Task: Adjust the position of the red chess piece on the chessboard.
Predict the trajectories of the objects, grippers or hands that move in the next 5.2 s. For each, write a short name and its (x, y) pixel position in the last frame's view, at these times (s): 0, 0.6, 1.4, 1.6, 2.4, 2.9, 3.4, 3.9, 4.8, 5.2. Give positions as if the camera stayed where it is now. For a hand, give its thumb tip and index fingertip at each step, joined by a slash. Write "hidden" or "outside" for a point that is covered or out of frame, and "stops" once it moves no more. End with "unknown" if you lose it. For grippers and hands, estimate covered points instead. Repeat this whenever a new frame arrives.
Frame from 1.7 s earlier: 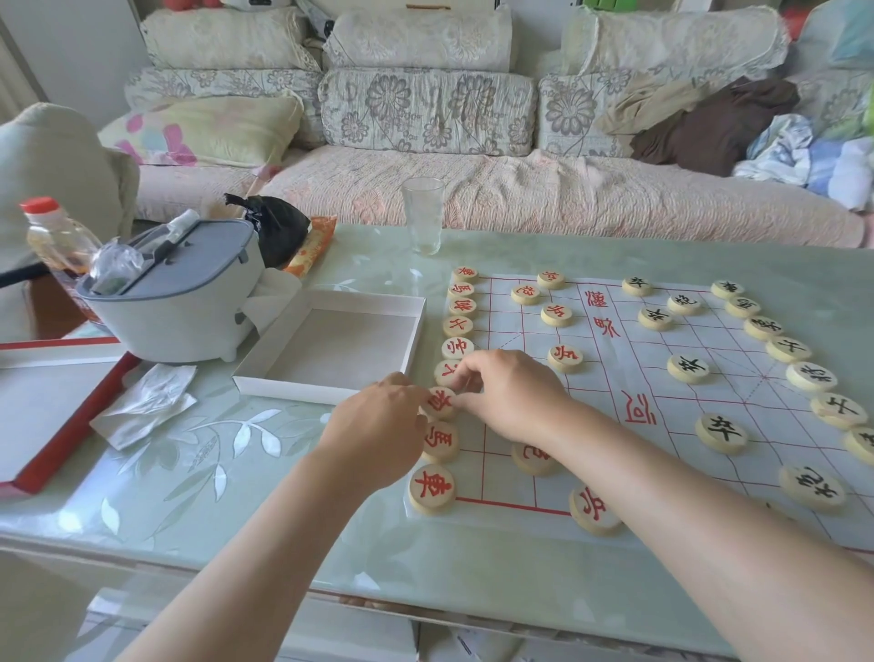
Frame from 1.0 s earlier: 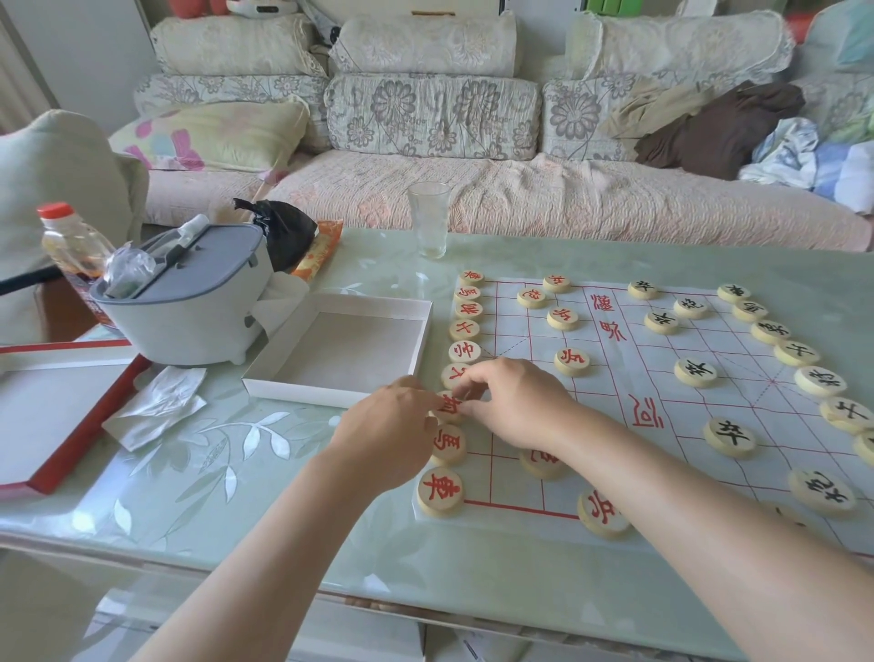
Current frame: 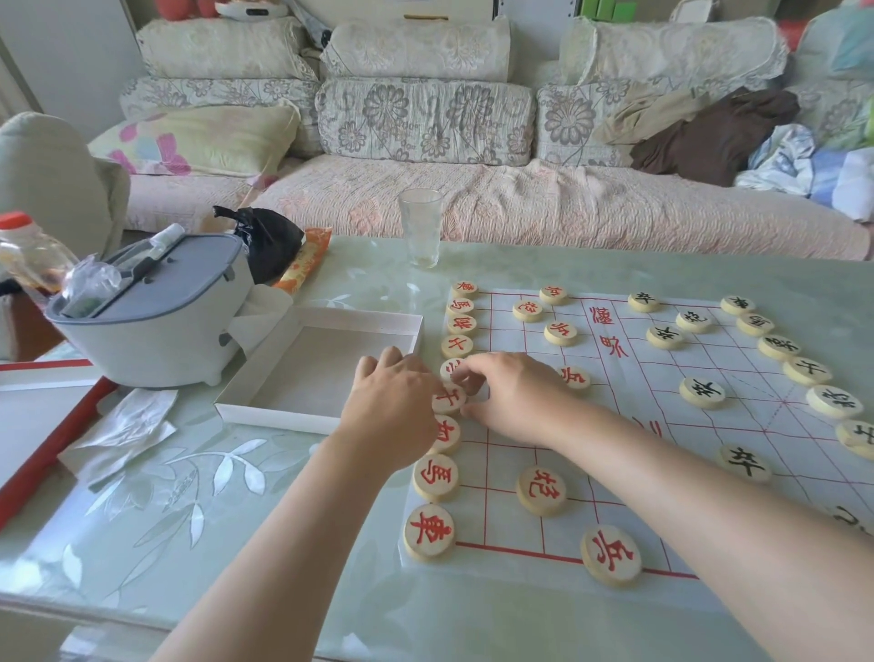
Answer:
left hand: (422, 393)/(447, 384) (427, 391)/(447, 383) (412, 390)/(430, 389) (420, 390)/(438, 386) (419, 393)/(439, 393) (429, 366)/(450, 345) (442, 366)/(460, 351) (438, 371)/(450, 352) (440, 375)/(448, 350) (430, 340)/(444, 319)
right hand: (464, 403)/(451, 380) (453, 400)/(451, 385) (462, 381)/(460, 370) (450, 389)/(452, 378) (455, 404)/(453, 386) (485, 367)/(465, 351) (461, 370)/(449, 345) (456, 370)/(436, 346) (454, 372)/(435, 355) (477, 335)/(467, 318)

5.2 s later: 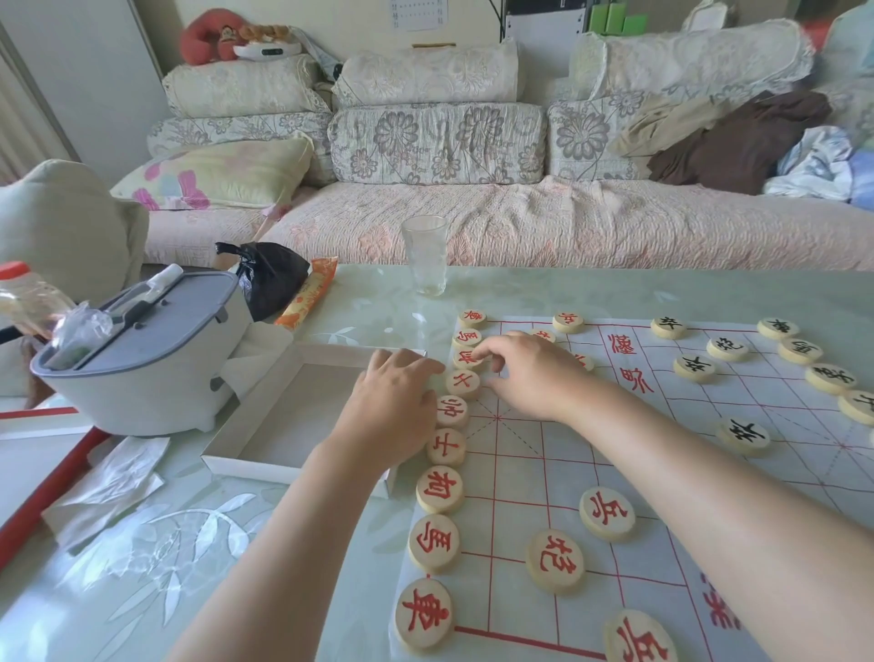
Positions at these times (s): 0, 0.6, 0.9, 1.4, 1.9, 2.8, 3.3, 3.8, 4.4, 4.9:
left hand: (429, 382)/(445, 357) (442, 375)/(466, 368) (437, 373)/(460, 363) (436, 376)/(457, 367) (442, 346)/(461, 337) (444, 348)/(465, 349) (446, 346)/(467, 345) (437, 346)/(461, 336) (430, 345)/(459, 341) (453, 346)/(459, 338)
right hand: (482, 373)/(471, 353) (462, 387)/(455, 361) (472, 379)/(463, 361) (464, 387)/(461, 372) (484, 352)/(475, 339) (477, 361)/(463, 334) stops

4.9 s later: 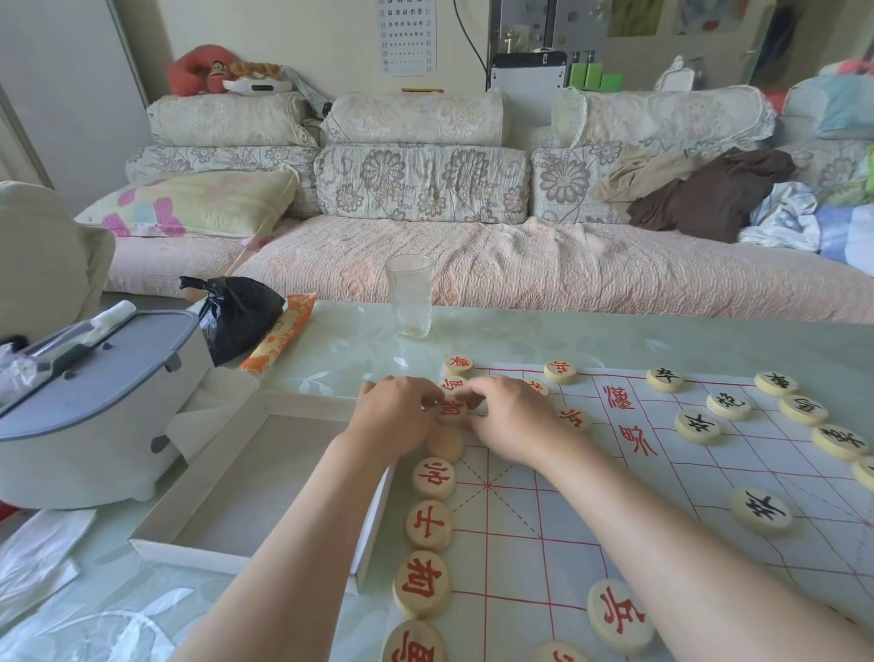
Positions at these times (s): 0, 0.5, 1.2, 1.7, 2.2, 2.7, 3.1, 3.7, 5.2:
left hand: (438, 399)/(445, 389) (441, 394)/(442, 381) (438, 389)/(440, 377) (421, 361)/(436, 343) (433, 370)/(452, 350) (512, 362)/(529, 347) (535, 400)/(543, 360) (537, 397)/(535, 366) (563, 425)/(553, 399)
right hand: (458, 413)/(451, 391) (459, 408)/(456, 390) (459, 386)/(453, 371) (465, 364)/(472, 342) (463, 369)/(457, 343) (574, 365)/(563, 340) (557, 369)/(553, 353) (550, 376)/(546, 347) (583, 425)/(564, 394)

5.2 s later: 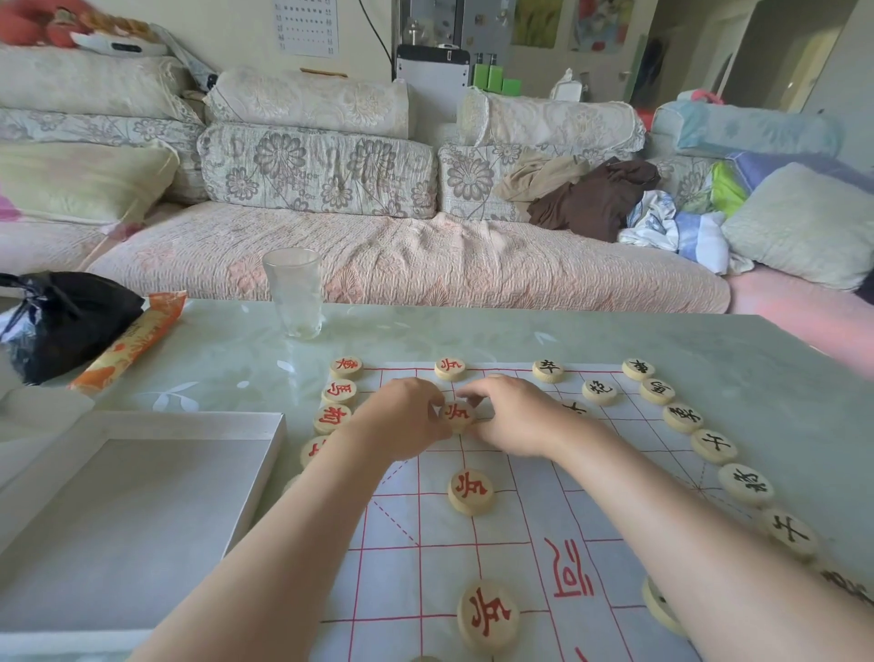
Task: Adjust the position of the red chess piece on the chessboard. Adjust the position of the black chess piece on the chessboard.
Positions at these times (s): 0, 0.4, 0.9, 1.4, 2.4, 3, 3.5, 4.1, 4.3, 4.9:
left hand: (449, 424)/(442, 397) (452, 459)/(453, 422) (469, 521)/(460, 463) (474, 506)/(448, 442) (632, 595)/(653, 530) (694, 637)/(660, 560) (699, 634)/(655, 561) outside outside outside
right hand: (468, 422)/(453, 391) (483, 450)/(463, 423) (471, 506)/(462, 469) (497, 491)/(477, 436) (686, 613)/(678, 572) (700, 644)/(664, 548) (704, 637)/(665, 580) outside outside outside/(839, 623)

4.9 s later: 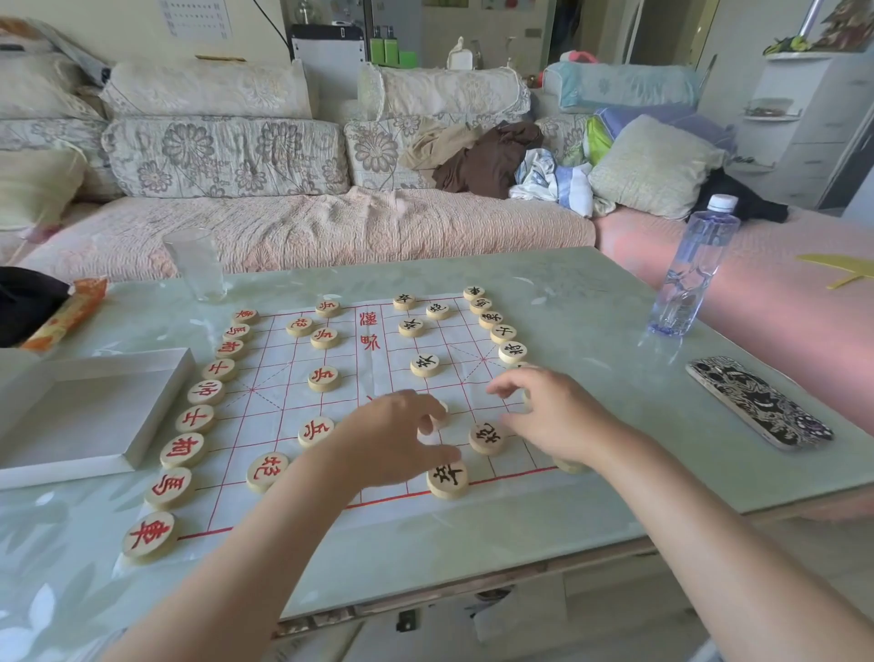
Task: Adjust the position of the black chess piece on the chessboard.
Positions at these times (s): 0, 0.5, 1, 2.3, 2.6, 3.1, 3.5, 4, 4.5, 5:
left hand: (460, 449)/(449, 416) (471, 442)/(474, 420) (469, 435)/(471, 408) (424, 366)/(418, 347) (426, 367)/(418, 344) (397, 328)/(394, 312) (403, 336)/(400, 320) (405, 331)/(398, 315) (415, 325)/(402, 310) (398, 295)/(390, 276)
right hand: (497, 418)/(484, 392) (475, 437)/(480, 422) (472, 446)/(479, 425) (421, 365)/(415, 345) (423, 368)/(422, 355) (431, 319)/(409, 303) (419, 326)/(400, 303) (409, 329)/(400, 308) (414, 328)/(405, 306) (427, 306)/(440, 290)

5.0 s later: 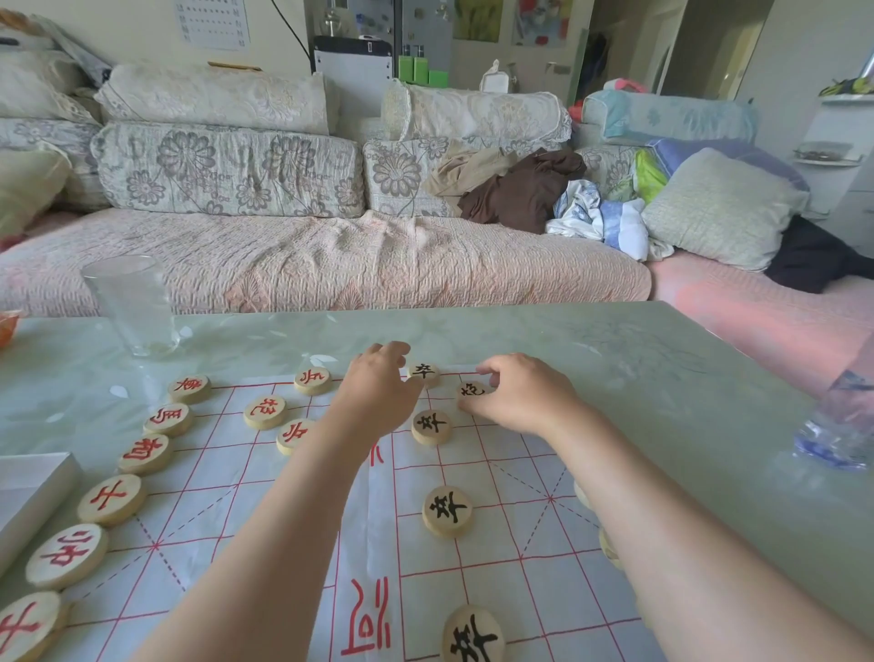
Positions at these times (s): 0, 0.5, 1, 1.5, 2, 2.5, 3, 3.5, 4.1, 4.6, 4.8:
black chariot chess piece: (523, 366) (523, 366) (523, 366) (523, 366) (523, 366) (523, 366) (523, 366) (530, 339) (524, 360) (532, 362) (532, 362)
left hand: (417, 372)/(406, 341) (423, 372)/(418, 341) (433, 375)/(413, 344) (427, 374)/(414, 345) (410, 380)/(410, 349) (414, 377)/(409, 347) (499, 358)/(508, 351) (499, 347)/(515, 336) (513, 368)/(514, 346) (511, 367)/(516, 343) (518, 376)/(520, 361)
right hand: (459, 395)/(477, 365) (455, 400)/(461, 365) (459, 397)/(463, 367) (452, 365)/(450, 337) (423, 374)/(421, 346) (442, 364)/(432, 333) (557, 350)/(508, 340) (523, 353)/(515, 327) (548, 359)/(519, 343) (553, 357)/(535, 337) (561, 370)/(549, 361)

